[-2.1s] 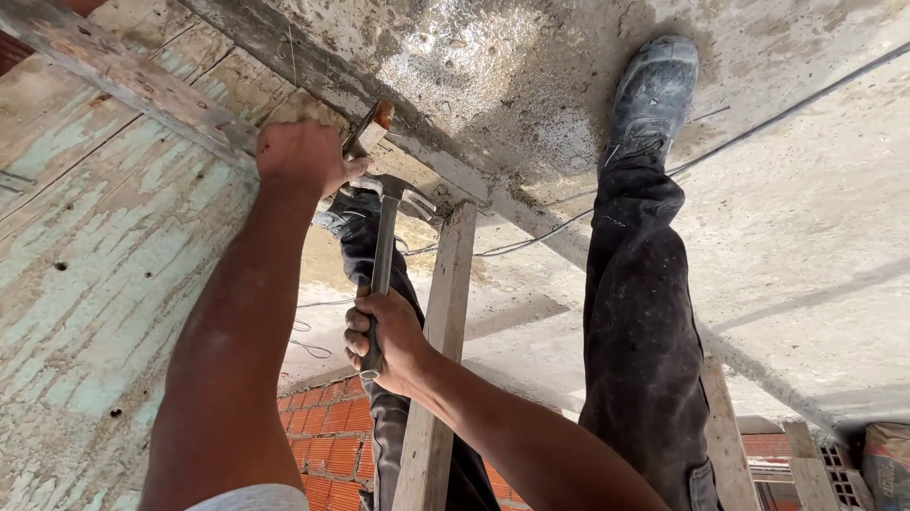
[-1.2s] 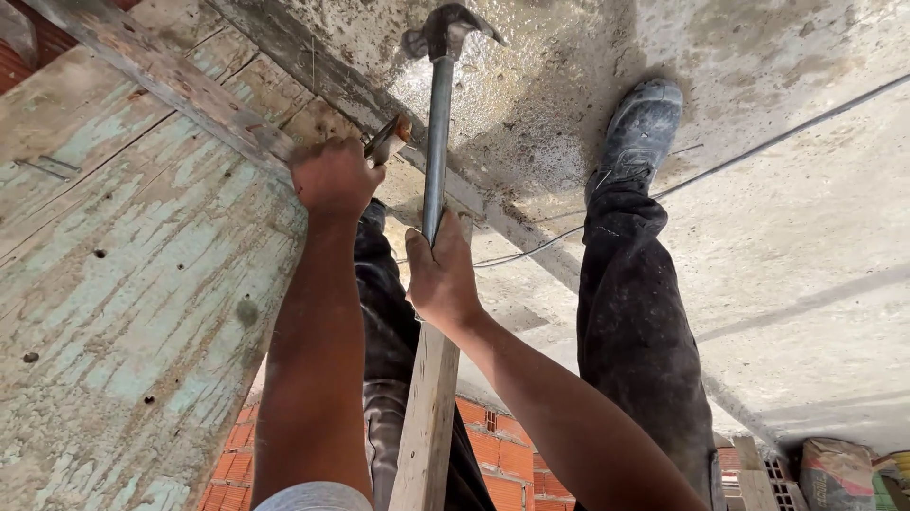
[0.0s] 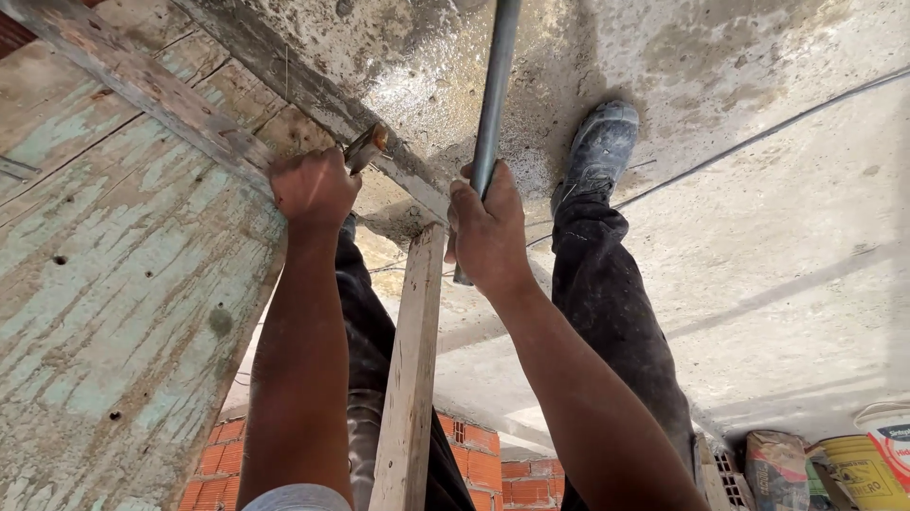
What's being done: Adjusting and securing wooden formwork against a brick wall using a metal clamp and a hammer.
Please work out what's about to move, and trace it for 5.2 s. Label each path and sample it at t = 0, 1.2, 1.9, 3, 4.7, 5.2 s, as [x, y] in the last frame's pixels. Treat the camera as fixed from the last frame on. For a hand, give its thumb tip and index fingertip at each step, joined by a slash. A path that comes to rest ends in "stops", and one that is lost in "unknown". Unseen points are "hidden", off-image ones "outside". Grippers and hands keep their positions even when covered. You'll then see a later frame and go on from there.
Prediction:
metal claw hammer: [495, 85] [530, 101] [482, 155] [371, 161] [402, 189] [366, 196]
left hand: [371, 159]/[334, 174] [360, 164]/[330, 176] [310, 164]/[310, 156] [243, 104]/[252, 97] unknown
right hand: [456, 195]/[452, 183] [495, 231]/[494, 216] [472, 259]/[478, 268] [404, 239]/[414, 248] [400, 259]/[394, 272] [372, 265]/[373, 282]

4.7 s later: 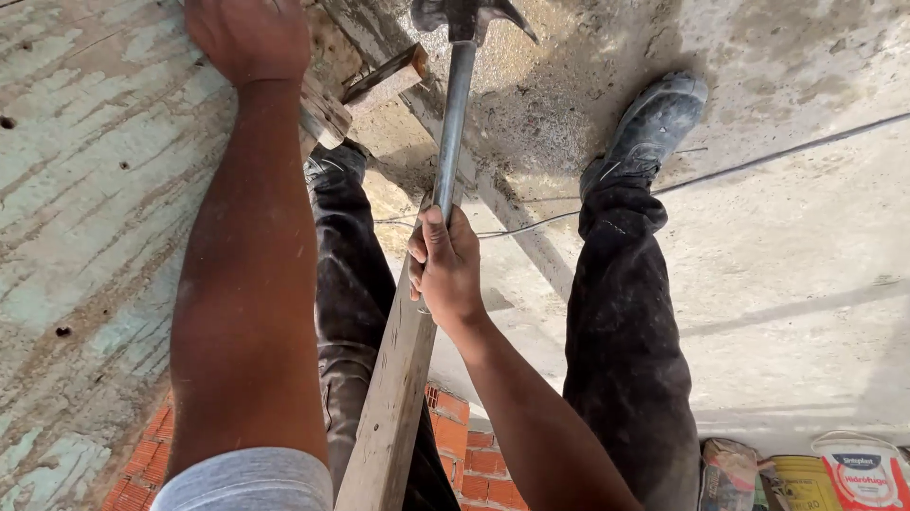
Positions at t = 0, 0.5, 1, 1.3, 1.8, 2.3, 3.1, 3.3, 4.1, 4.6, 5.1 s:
metal claw hammer: [454, 121] [408, 123] [535, 49] [387, 126] [559, 45] [683, 79] [384, 211] [445, 192] [739, 176] [622, 262] [591, 209]
right hand: [438, 203]/[424, 218] [401, 205]/[397, 226] [469, 198]/[451, 215] [397, 212]/[394, 232] [480, 188]/[456, 203] [479, 183]/[465, 191] [392, 246]/[379, 261] [439, 235]/[426, 253] [691, 240]/[667, 249] [593, 288]/[591, 285] [557, 288]/[563, 290]

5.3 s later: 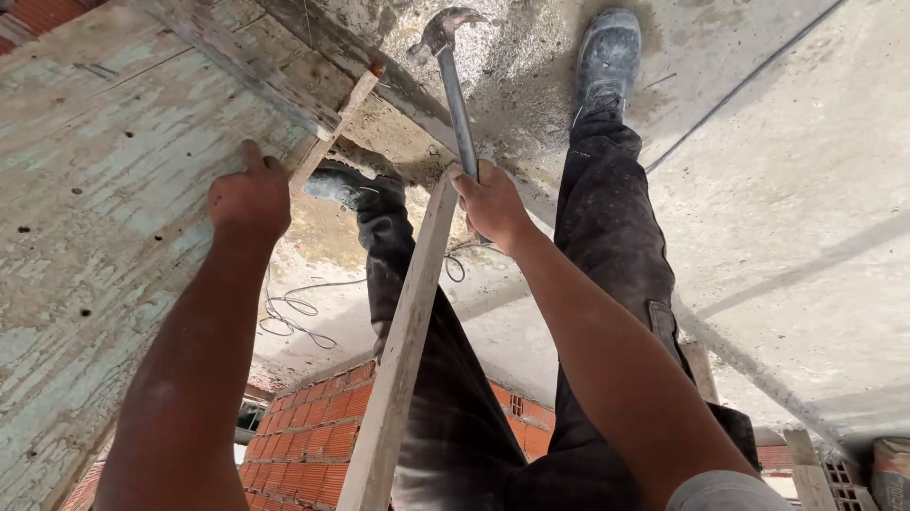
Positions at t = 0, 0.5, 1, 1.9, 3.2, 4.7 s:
metal claw hammer: [456, 106] [412, 124] outside [408, 69] [786, 53] outside
left hand: [276, 198]/[260, 173] [286, 199]/[271, 157] [279, 200]/[270, 160] [280, 203]/[273, 169] [267, 212]/[269, 173] outside
right hand: [457, 176]/[456, 187] [421, 189]/[429, 201] [420, 86]/[418, 84] [390, 134]/[389, 135] [673, 186]/[668, 211] outside

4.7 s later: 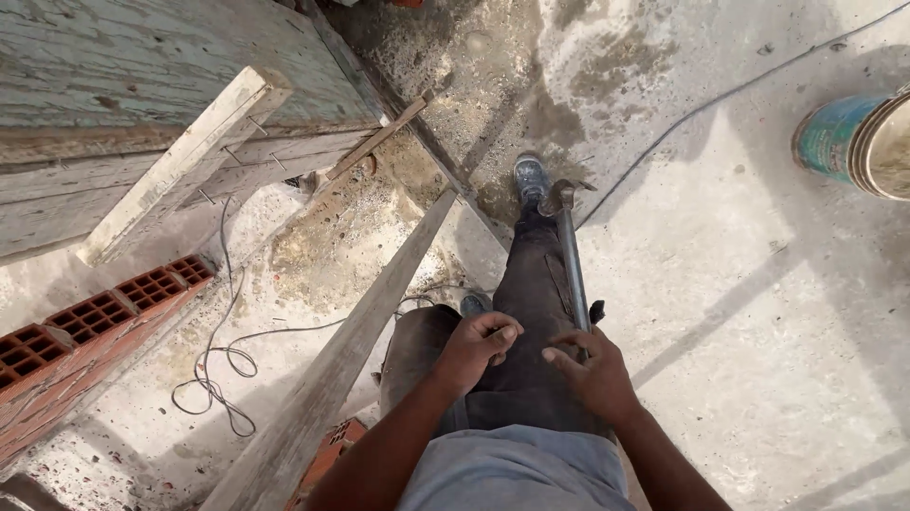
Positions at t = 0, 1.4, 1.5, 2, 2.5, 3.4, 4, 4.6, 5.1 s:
metal claw hammer: [569, 255] [644, 184] [642, 176] [543, 232] [484, 129] [412, 114] [453, 94] [560, 156] [547, 209]
bunch of nails: [498, 332] [601, 235] [554, 184] [338, 98] [322, 98] [313, 109] [315, 111] [331, 108] hidden
left hand: [511, 325]/[522, 328] [629, 217]/[618, 229] [574, 174]/[565, 188] [352, 99]/[344, 103] [330, 101]/[324, 104] [318, 109]/[314, 113] [322, 109]/[315, 113] [328, 115]/[324, 106] [346, 180]/[346, 179]
right hand: [549, 350]/[555, 340] [622, 262]/[615, 259] [624, 248]/[630, 234] [520, 268]/[519, 277] [482, 149]/[474, 158] [425, 132]/[411, 147] [440, 119]/[427, 129] [551, 169]/[539, 179] [550, 221]/[548, 239]

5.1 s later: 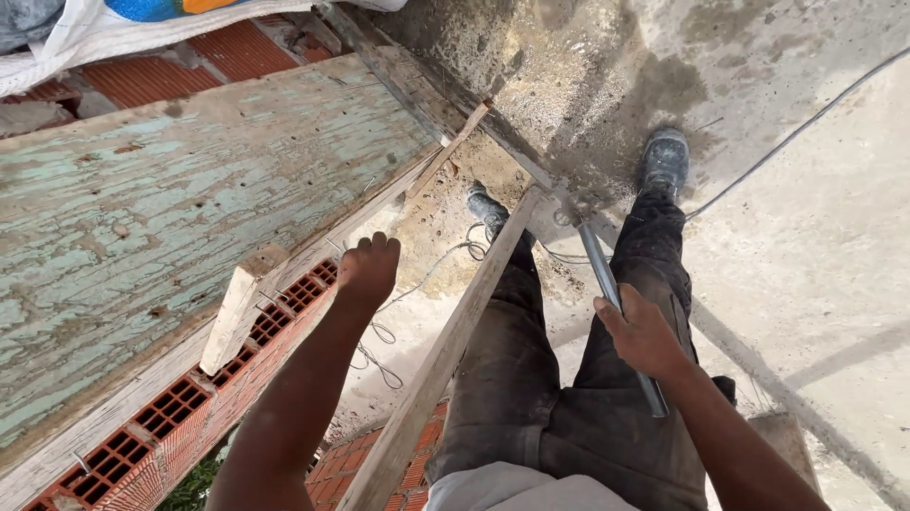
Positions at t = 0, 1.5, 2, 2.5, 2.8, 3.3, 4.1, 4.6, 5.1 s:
metal claw hammer: [603, 277] [520, 280] [505, 294] [592, 263] [562, 243] [431, 227] [504, 185] [426, 232] [650, 29]
bunch of nails: hidden [271, 253] [274, 254] [272, 260] [273, 255] [273, 259] [277, 272] [279, 269] [263, 249]
left hand: [387, 262]/[387, 261] [304, 237]/[277, 251] [305, 239]/[275, 251] [299, 241]/[273, 252] [301, 242]/[274, 253] [303, 247]/[278, 263] stops
right hand: [602, 299]/[608, 308] [548, 318]/[550, 290] [516, 330]/[523, 304] [583, 274]/[599, 253] [556, 264]/[568, 242] [434, 259]/[435, 265] [471, 226]/[476, 221] [428, 258]/[432, 257] [554, 163]/[559, 158]

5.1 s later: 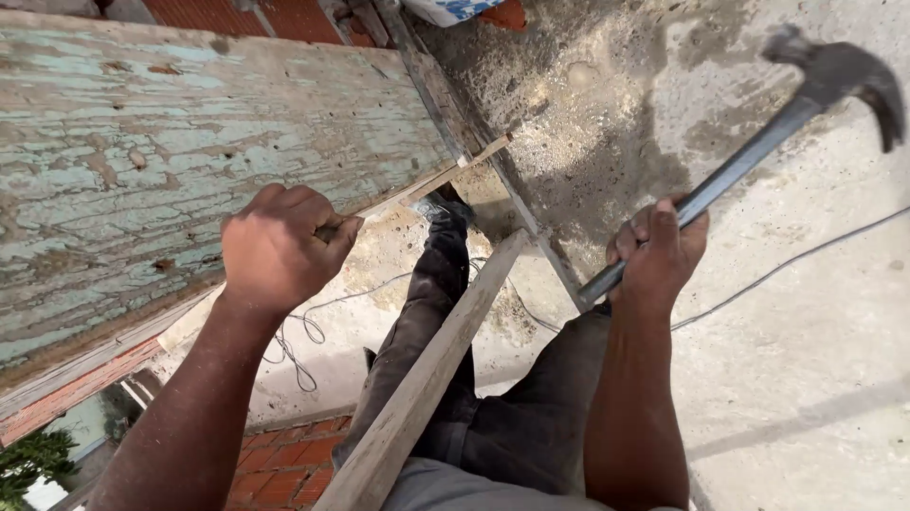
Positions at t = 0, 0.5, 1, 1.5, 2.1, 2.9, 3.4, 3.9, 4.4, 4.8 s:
metal claw hammer: [754, 153] [525, 245] [448, 250] [442, 259] [591, 313] outside outside outside outside outside
bunch of nails: [326, 231] [329, 264] [331, 254] [330, 244] [339, 235] outside outside hidden hidden hidden
left hand: [361, 238]/[332, 256] [353, 240]/[329, 255] [349, 234]/[326, 253] [349, 232]/[326, 248] [356, 231]/[331, 244] outside outside outside outside outside
right hand: [628, 235]/[629, 231] [518, 264]/[525, 262] [444, 279]/[449, 278] [438, 291]/[443, 285] [552, 367]/[557, 372] outside outside outside outside outside

